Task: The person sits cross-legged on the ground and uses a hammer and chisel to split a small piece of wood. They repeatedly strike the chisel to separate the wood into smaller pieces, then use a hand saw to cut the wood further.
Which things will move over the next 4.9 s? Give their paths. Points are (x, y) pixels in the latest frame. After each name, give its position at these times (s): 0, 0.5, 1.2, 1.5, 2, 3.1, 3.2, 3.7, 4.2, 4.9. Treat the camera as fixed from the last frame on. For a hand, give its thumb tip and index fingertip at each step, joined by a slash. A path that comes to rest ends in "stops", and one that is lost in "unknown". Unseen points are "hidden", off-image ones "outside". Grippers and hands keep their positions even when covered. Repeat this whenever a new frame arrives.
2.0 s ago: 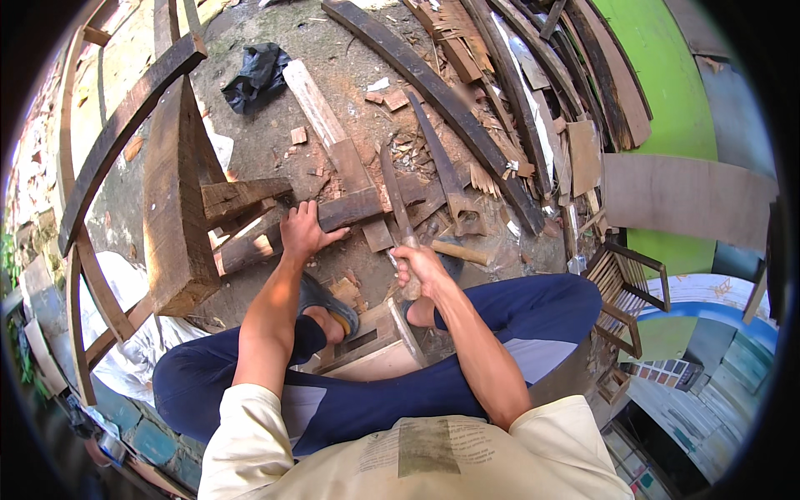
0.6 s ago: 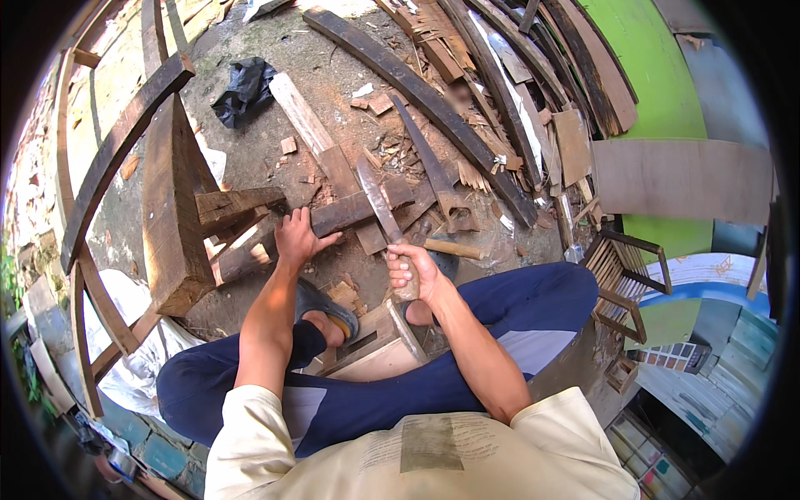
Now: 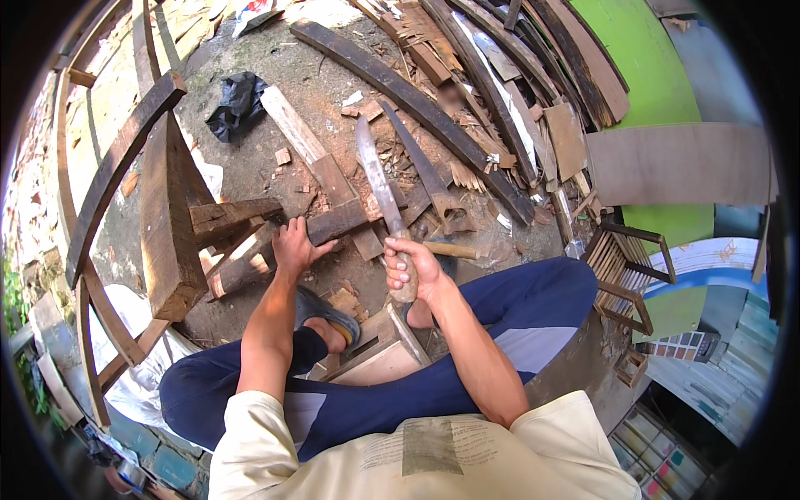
machete with wooden handle: (385, 200) (381, 221) (459, 218) (463, 219) (451, 221) (446, 222) (445, 220) (437, 220) (451, 225) (424, 219)
dark notched wooden beam: (310, 230) (310, 233) (315, 231) (313, 227) (313, 231) (312, 234) (309, 236) (316, 253) (313, 251) (307, 242)
left hand: (333, 244)/(302, 227) (334, 243)/(301, 226) (360, 200)/(349, 199) (346, 176)/(332, 182) (358, 205)/(350, 199) (350, 201)/(320, 205) (354, 220)/(319, 210) (352, 253)/(328, 226) (344, 246)/(318, 234) (266, 245)/(281, 263)
right hand: (389, 240)/(392, 252) (377, 241)/(383, 248) (444, 256)/(448, 272) (442, 251)/(448, 265) (434, 249)/(440, 264) (431, 250)/(434, 262) (429, 249)/(434, 261) (424, 250)/(430, 261) (438, 253)/(440, 265) (418, 253)/(428, 269)

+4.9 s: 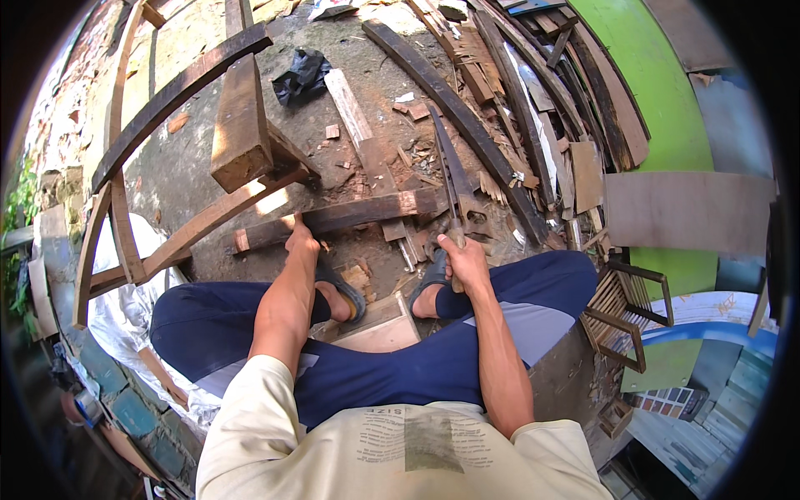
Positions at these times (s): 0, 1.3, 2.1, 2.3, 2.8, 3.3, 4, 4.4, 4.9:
machete with wooden handle: (451, 206) (412, 194) (399, 184) (387, 206) (419, 196) (409, 204) (372, 201) (389, 169) (378, 185)
dark notched wooden beam: (332, 219) (251, 236) (265, 222) (268, 227) (279, 222) (267, 220) (266, 223) stops
left hand: (294, 210)/(303, 233) (226, 227)/(237, 217) (180, 254)/(202, 204) (185, 255)/(196, 217) (202, 244)/(215, 207) (188, 261)/(198, 213) (190, 252)/(197, 218) (192, 250)/(199, 217) (194, 246)/(205, 210)
right hand: (441, 236)/(446, 254) (404, 218)/(416, 218) (396, 217)/(413, 203) (388, 236)/(398, 233) (418, 225)/(425, 225) (409, 232)/(416, 229) (377, 232)/(386, 227) (383, 215)/(387, 219) (380, 224)/(385, 221)

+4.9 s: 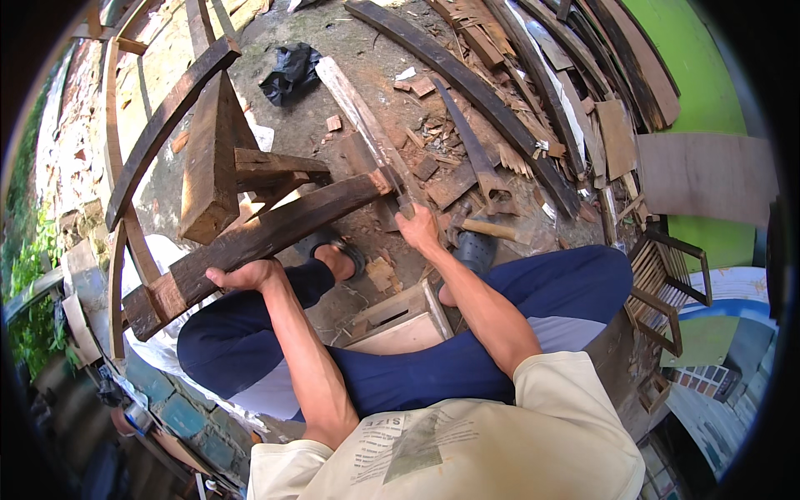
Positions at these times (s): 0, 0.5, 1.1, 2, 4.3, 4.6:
machete with wooden handle: (390, 172) (405, 167) (389, 184) (387, 176) (388, 182) (382, 123)
dark notched wooden beam: (268, 234) (271, 227) (277, 223) (274, 223) (274, 220) (275, 215)
left hand: (205, 274)/(213, 233) (210, 271)/(221, 221) (207, 266)/(210, 228) (211, 265)/(224, 217) (212, 257)/(214, 223) (207, 251)/(214, 220)
right hand: (396, 214)/(403, 208) (411, 208)/(419, 200) (401, 213)/(407, 204) (396, 208)/(404, 204) (398, 215)/(405, 216) (399, 179)/(404, 175)

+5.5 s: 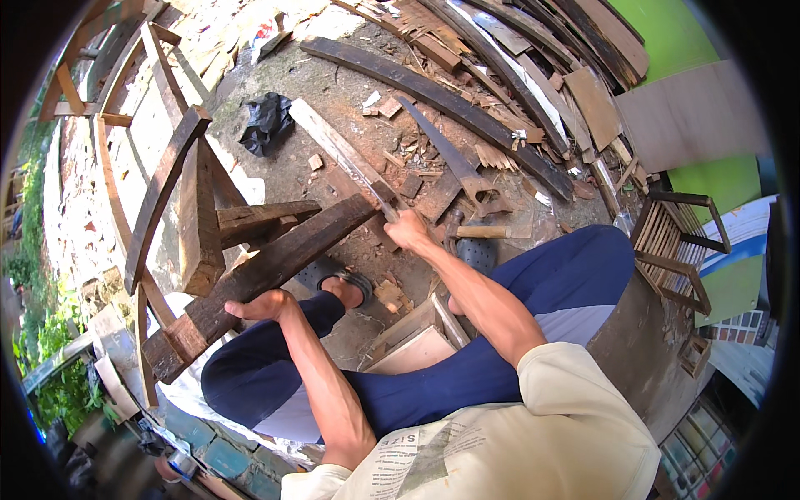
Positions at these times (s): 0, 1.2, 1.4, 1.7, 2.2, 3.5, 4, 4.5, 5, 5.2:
machete with wooden handle: (371, 190) (380, 202) (382, 192) (441, 152) (527, 98) (457, 192) (426, 223) (418, 232) (405, 222) (409, 208)
dark notched wooden beam: (272, 265) (268, 262) (276, 262) (311, 256) (337, 249) (282, 277) (274, 272) stops
left hand: (223, 305)/(221, 275) (226, 293)/(225, 265) (222, 292)/(236, 272) (227, 302)/(252, 273) (237, 306)/(244, 259) (220, 312)/(229, 289) (221, 293)/(235, 270) stops
right hand: (388, 224)/(393, 224) (400, 237)/(406, 234) (417, 224)/(419, 220) (449, 179)/(467, 183) (512, 157)/(500, 135) (465, 223)/(479, 199) (452, 251)/(466, 231) (439, 260)/(463, 249) (424, 248)/(439, 233) (424, 231)/(442, 224)

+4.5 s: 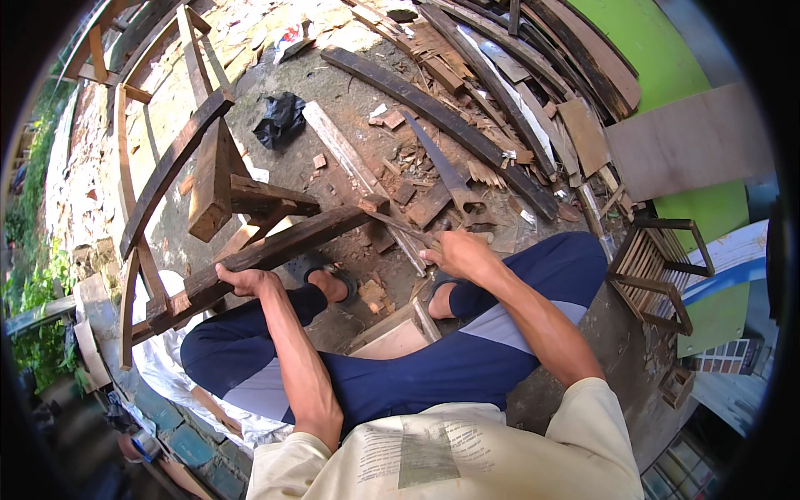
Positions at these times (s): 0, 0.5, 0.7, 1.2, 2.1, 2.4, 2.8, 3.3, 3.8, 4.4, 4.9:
machete with wooden handle: (406, 229) (395, 221) (400, 207) (385, 224) (381, 220) (409, 198) (382, 221) (377, 220) (384, 200) (383, 199) (378, 172)
left hand: (214, 265)/(231, 253) (214, 258)/(229, 249) (214, 260)/(229, 251) (213, 261)/(224, 241) (214, 256)/(229, 233) (215, 261)/(230, 236) (217, 265)/(230, 236) (189, 276)/(203, 247) (211, 277)/(223, 245) (207, 282)/(218, 252) (205, 285)/(217, 252)
right hand: (423, 255)/(446, 250) (410, 246)/(426, 235) (412, 229)/(429, 227) (394, 239)/(407, 239) (394, 242)/(408, 235) (412, 224)/(428, 222) (386, 239)/(400, 237) (391, 246)/(403, 244) (390, 223)/(404, 224) (388, 223)/(395, 220) (387, 218)/(394, 218)

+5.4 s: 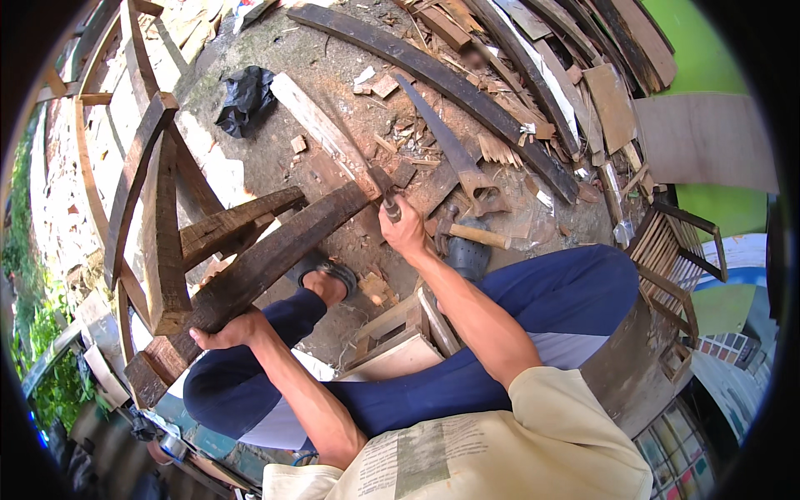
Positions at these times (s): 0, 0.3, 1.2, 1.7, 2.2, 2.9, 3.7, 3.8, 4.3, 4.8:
machete with wooden handle: (375, 182) (369, 154) (381, 189) (490, 91) (512, 103) (432, 110) (496, 160) (496, 159) (503, 154) (492, 150)
dark notched wooden beam: (258, 266) (256, 267) (252, 267) (311, 240) (339, 234) (350, 274) (392, 272) (396, 271) (394, 270) (385, 275)
left hand: (191, 331)/(190, 291) (191, 330)/(190, 291) (190, 319)/(193, 279) (188, 313)/(195, 266) (234, 282)/(254, 248) (384, 226)/(367, 191) (465, 251)/(458, 244) (468, 251)/(460, 244) (471, 257)/(467, 241) (466, 260)/(455, 255)
right hand: (383, 218)/(390, 209) (383, 205)/(391, 203) (386, 220)/(393, 224) (477, 142)/(487, 149) (509, 157)/(483, 140) (445, 214)/(448, 158) (506, 229)/(500, 193) (506, 229)/(501, 196) (509, 220)/(506, 190) (501, 218)/(495, 186)

